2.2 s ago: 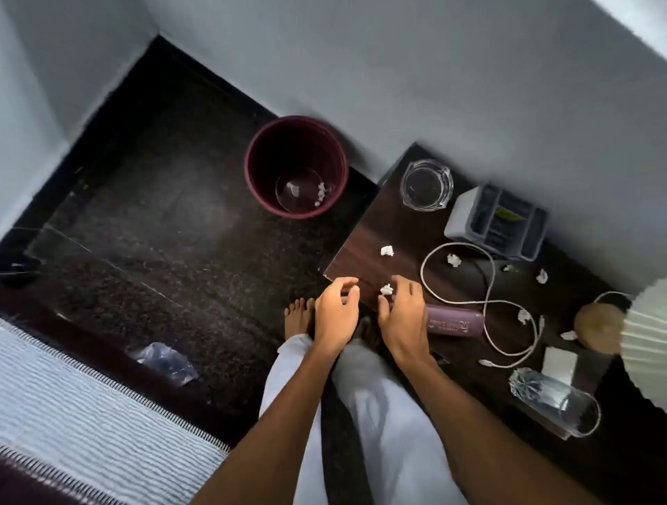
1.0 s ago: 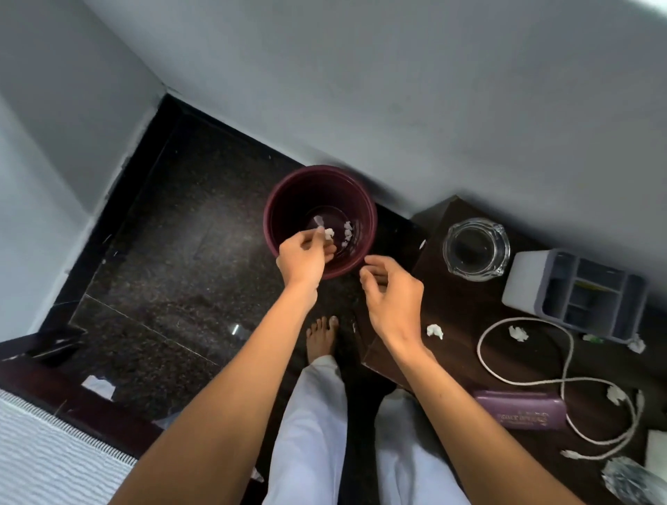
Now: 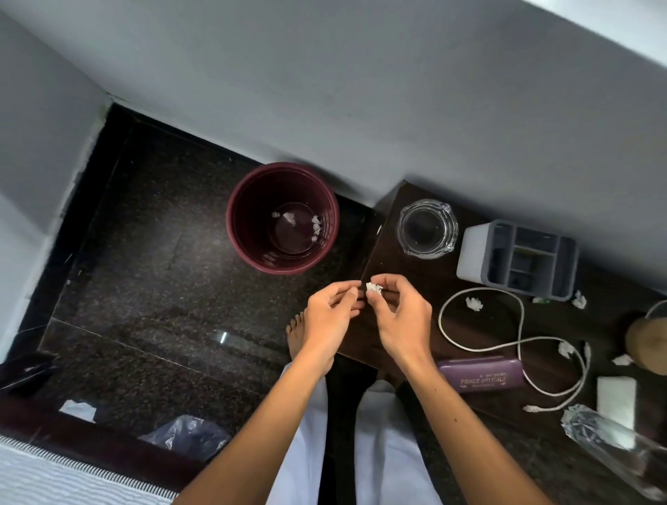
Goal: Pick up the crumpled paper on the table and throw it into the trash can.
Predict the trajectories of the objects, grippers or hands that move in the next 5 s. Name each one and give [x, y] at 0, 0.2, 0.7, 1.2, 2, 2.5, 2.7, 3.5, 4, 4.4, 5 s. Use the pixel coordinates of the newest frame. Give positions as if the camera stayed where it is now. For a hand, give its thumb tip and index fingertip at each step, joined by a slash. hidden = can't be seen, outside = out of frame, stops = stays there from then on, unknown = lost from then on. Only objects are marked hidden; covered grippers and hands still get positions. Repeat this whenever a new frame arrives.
crumpled white paper: [373, 287] [355, 273] [300, 223] hidden hidden hidden hidden hidden hidden hidden hidden
crumpled white paper: [474, 304] [474, 304] [474, 304] [474, 304] [472, 305] [430, 310] [377, 287] hidden hidden hidden hidden
left hand: [354, 290]/[360, 283] [349, 274]/[352, 268] [290, 236]/[292, 231] [356, 267]/[362, 264] [447, 313]/[455, 312] [419, 305]/[425, 297] [374, 293]/[379, 284] [289, 244]/[288, 236] [425, 318]/[437, 312] [512, 339]/[523, 334] [510, 324]/[518, 321]
right hand: [372, 289]/[373, 280] [357, 275]/[354, 267] [310, 238]/[314, 219] [390, 283]/[391, 271] [471, 307]/[472, 298] [437, 312]/[434, 303] [384, 290]/[379, 281] [313, 245]/[312, 231] [445, 328]/[444, 317] [560, 336]/[560, 330] [538, 311]/[537, 304]

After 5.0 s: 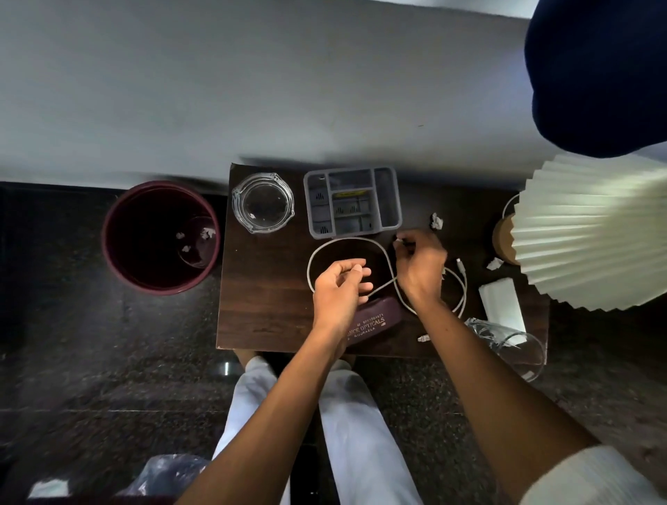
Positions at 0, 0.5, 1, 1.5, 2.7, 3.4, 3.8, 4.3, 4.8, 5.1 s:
crumpled green and white paper: [400, 241] [336, 269] [208, 267] [139, 252] hidden hidden hidden hidden hidden hidden
crumpled white paper: [437, 222] [437, 222] [437, 222] [437, 222] [437, 222] [430, 229] [405, 256] [286, 273] [183, 262] [153, 259]
left hand: [357, 267]/[365, 261] [313, 267]/[326, 260] [205, 268]/[205, 257] [130, 261]/[134, 252] [336, 291]/[343, 284] [374, 268]/[385, 261] [348, 278]/[358, 267] [271, 282]/[276, 261] [180, 262]/[183, 260] [150, 261]/[153, 255]
right hand: [401, 245]/[400, 238] [345, 264]/[336, 258] [210, 265]/[201, 256] [140, 253]/[143, 240] [389, 279]/[385, 269] [435, 230]/[431, 222] [404, 257]/[404, 251] [288, 278]/[285, 270] [185, 269]/[174, 253] [148, 256]/[145, 254]

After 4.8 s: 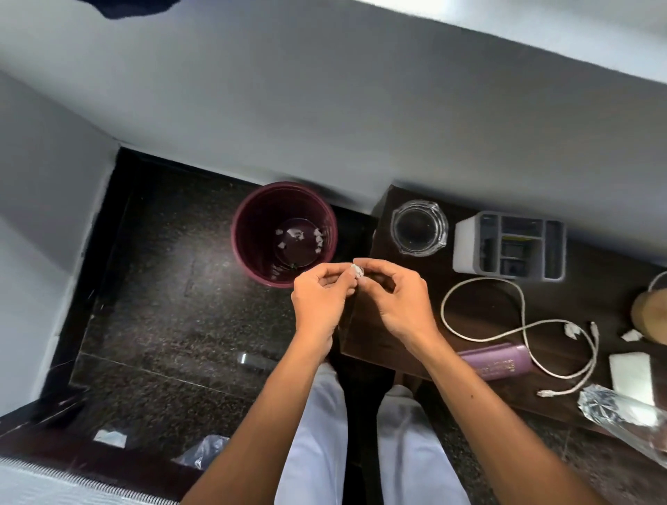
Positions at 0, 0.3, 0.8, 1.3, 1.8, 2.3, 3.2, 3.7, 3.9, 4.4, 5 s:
crumpled white paper: [356, 271] [318, 260] [285, 239] hidden hidden hidden hidden hidden hidden hidden hidden
crumpled white paper: [572, 330] [572, 330] [572, 330] [572, 330] [572, 330] [571, 331] [466, 323] [383, 290] [355, 278] [302, 251] hidden
left hand: [352, 270]/[354, 268] [312, 261]/[315, 256] [275, 254]/[283, 249] [359, 280]/[365, 267] [533, 344]/[539, 330] [544, 346]/[555, 340] [461, 322]/[468, 318] [383, 294]/[382, 292] [349, 283]/[353, 279] [289, 261]/[296, 257] [315, 267]/[326, 262]
right hand: [361, 278]/[353, 261] [320, 257]/[315, 254] [304, 255]/[302, 239] [386, 301]/[381, 292] [557, 346]/[557, 336] [575, 337]/[576, 327] [475, 328]/[475, 321] [380, 299]/[380, 284] [353, 282]/[352, 276] [306, 259]/[309, 247] [339, 286]/[345, 264]

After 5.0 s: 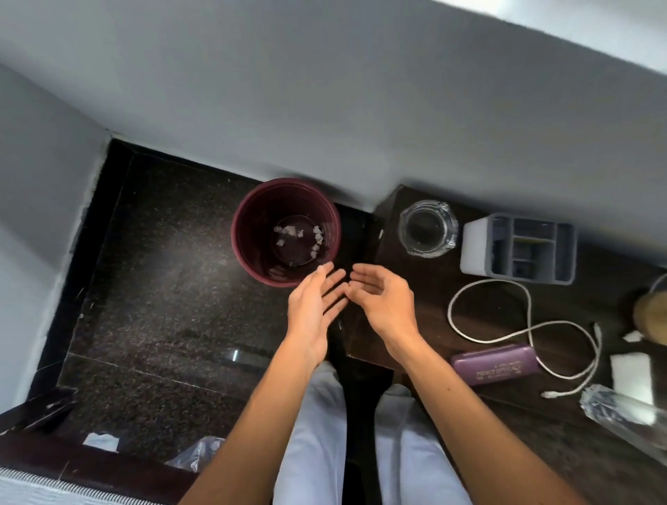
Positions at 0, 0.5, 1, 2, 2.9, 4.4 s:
crumpled white paper: [633, 336] [633, 336] [617, 331] [585, 319] [389, 291] hidden
left hand: [324, 269]/[334, 262] [509, 328]/[523, 327] [552, 342]/[558, 341] [524, 324]/[534, 322] [388, 295]/[381, 287] [348, 304]/[357, 297]
right hand: [348, 288]/[354, 265] [557, 344]/[561, 333] [631, 336]/[648, 338] [604, 322]/[603, 312] [397, 298]/[392, 290] [385, 307]/[378, 298]

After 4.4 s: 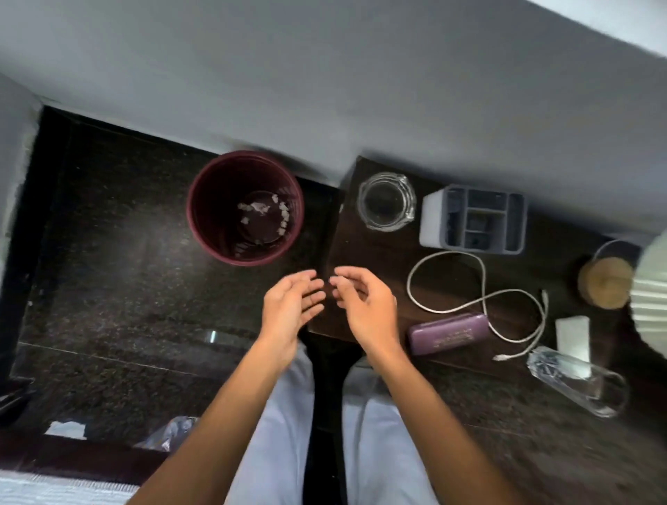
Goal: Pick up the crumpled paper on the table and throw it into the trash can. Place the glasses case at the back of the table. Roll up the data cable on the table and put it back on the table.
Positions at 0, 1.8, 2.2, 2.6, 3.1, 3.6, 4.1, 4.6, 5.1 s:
purple glasses case: [448, 334] [549, 265] [564, 246] [555, 237] [560, 242] stops
white data cable: [484, 298] [484, 298] [484, 298] [484, 298] [484, 298] [489, 292] [466, 319] [467, 473] hidden
left hand: [305, 280]/[315, 273] [534, 280]/[513, 254] [544, 265]/[518, 229] [544, 264]/[519, 225] [496, 333]/[513, 320] [442, 370]/[460, 361] [450, 364]/[464, 355] [484, 502]/[511, 502] unknown
right hand: [342, 282]/[335, 273] [569, 263]/[558, 273] unknown

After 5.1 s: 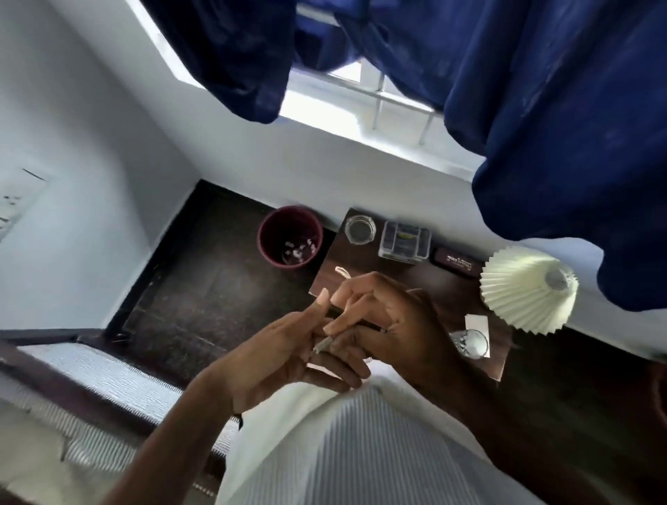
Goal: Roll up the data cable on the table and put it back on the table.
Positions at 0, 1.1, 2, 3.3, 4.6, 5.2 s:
white data cable: [331, 328] [426, 373] [525, 392] [451, 368] [461, 400] [426, 353]
left hand: [331, 293]/[366, 352] [408, 334]/[401, 359] [488, 376]/[482, 403] [437, 341]/[428, 377] [448, 349]/[444, 415] [393, 277]/[403, 353]
right hand: [329, 332]/[333, 303] [424, 359]/[452, 338] [499, 322]/[513, 330] [422, 438]/[452, 470] [440, 328]/[432, 322] [430, 344]/[419, 317]

